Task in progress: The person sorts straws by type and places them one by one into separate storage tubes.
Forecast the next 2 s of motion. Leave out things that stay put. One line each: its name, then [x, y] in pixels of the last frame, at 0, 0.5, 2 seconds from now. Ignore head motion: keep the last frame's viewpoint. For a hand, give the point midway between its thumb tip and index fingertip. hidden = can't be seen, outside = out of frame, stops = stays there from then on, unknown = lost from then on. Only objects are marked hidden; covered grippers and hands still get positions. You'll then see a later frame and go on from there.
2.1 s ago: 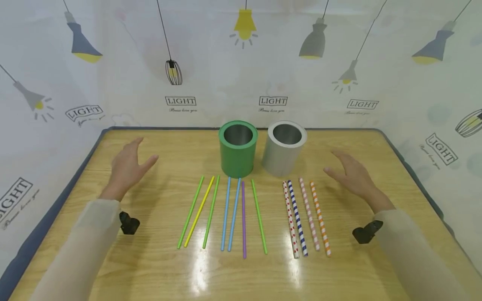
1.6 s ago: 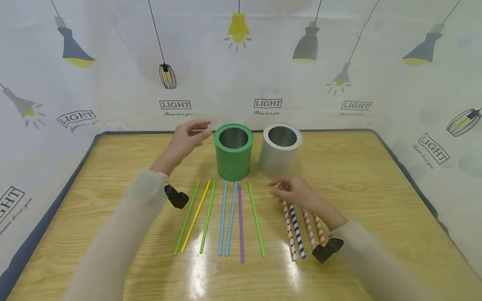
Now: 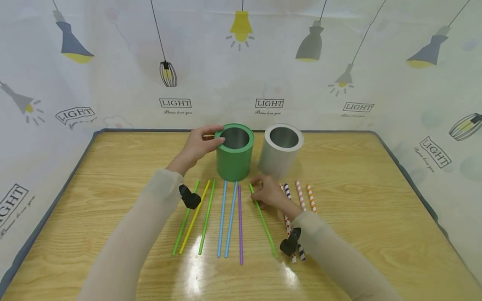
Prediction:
green plastic straw: [262, 219] [262, 200] [248, 103]
right hand: [252, 190] [253, 169] [247, 72]

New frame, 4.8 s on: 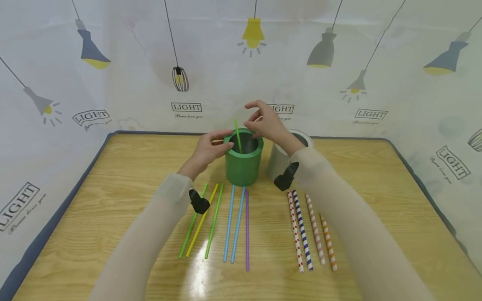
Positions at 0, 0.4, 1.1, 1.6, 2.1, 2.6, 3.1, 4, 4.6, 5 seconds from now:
purple plastic straw: [248, 230] [248, 230] [248, 230] [248, 230] [248, 230] [248, 230] [259, 231] [269, 191] [262, 133] [257, 109]
right hand: [245, 118] [255, 129] [256, 178] [251, 193] [247, 194] [247, 195] [249, 196] [263, 151] [263, 97] [263, 75]

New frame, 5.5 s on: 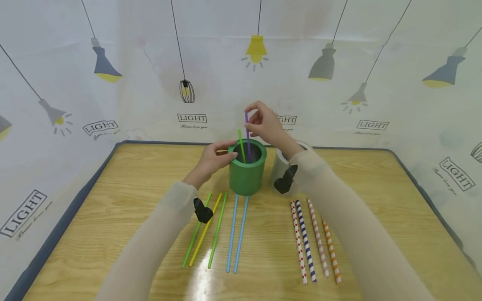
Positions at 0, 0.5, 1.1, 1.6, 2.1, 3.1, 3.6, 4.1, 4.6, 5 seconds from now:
blue plastic straw: [242, 234] [242, 234] [242, 234] [242, 234] [242, 234] [242, 234] [241, 233] [255, 236] [262, 236] [261, 224]
right hand: [246, 119] [245, 133] [246, 132] [255, 149] [260, 183] [249, 199] [248, 200] [252, 201] [251, 198] [252, 187]

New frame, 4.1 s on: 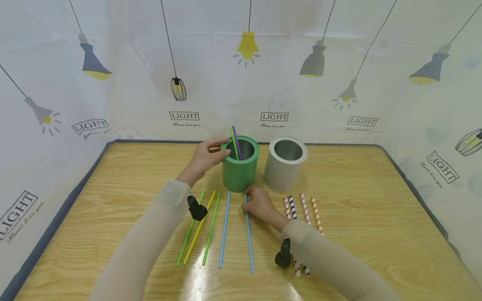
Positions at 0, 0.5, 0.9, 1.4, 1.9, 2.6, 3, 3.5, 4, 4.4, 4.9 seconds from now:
blue plastic straw: [249, 232] [255, 232] [254, 221] [255, 196] [254, 150] [250, 119] [248, 143] [244, 149] stops
right hand: [245, 198] [245, 195] [245, 184] [251, 158] [257, 116] [254, 90] [245, 115] [241, 130] [239, 131] [241, 126] [247, 138]

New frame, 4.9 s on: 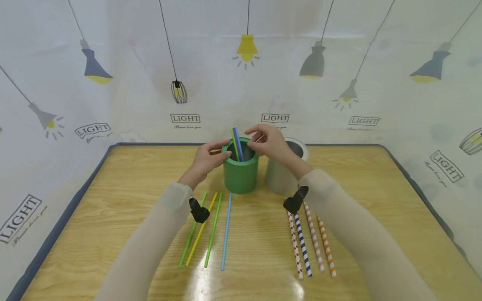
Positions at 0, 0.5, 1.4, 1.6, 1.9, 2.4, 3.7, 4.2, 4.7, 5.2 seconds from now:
blue plastic straw: [227, 232] [227, 232] [227, 232] [227, 232] [227, 232] [227, 231] [244, 238] [248, 217] [251, 188] [253, 155]
right hand: [247, 139] [246, 163] [237, 199] [234, 198] [231, 198] [230, 199] [234, 202] [237, 181] [246, 151] [251, 121]

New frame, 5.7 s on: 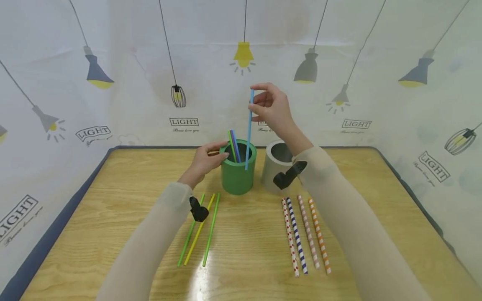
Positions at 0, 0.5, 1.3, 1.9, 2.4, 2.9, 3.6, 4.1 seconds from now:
blue plastic straw: [249, 130] [246, 125] [248, 146] [245, 150] [241, 150] stops
right hand: [249, 100] [251, 95] [245, 120] [242, 133] [238, 133] [239, 131] [236, 153] [229, 184]

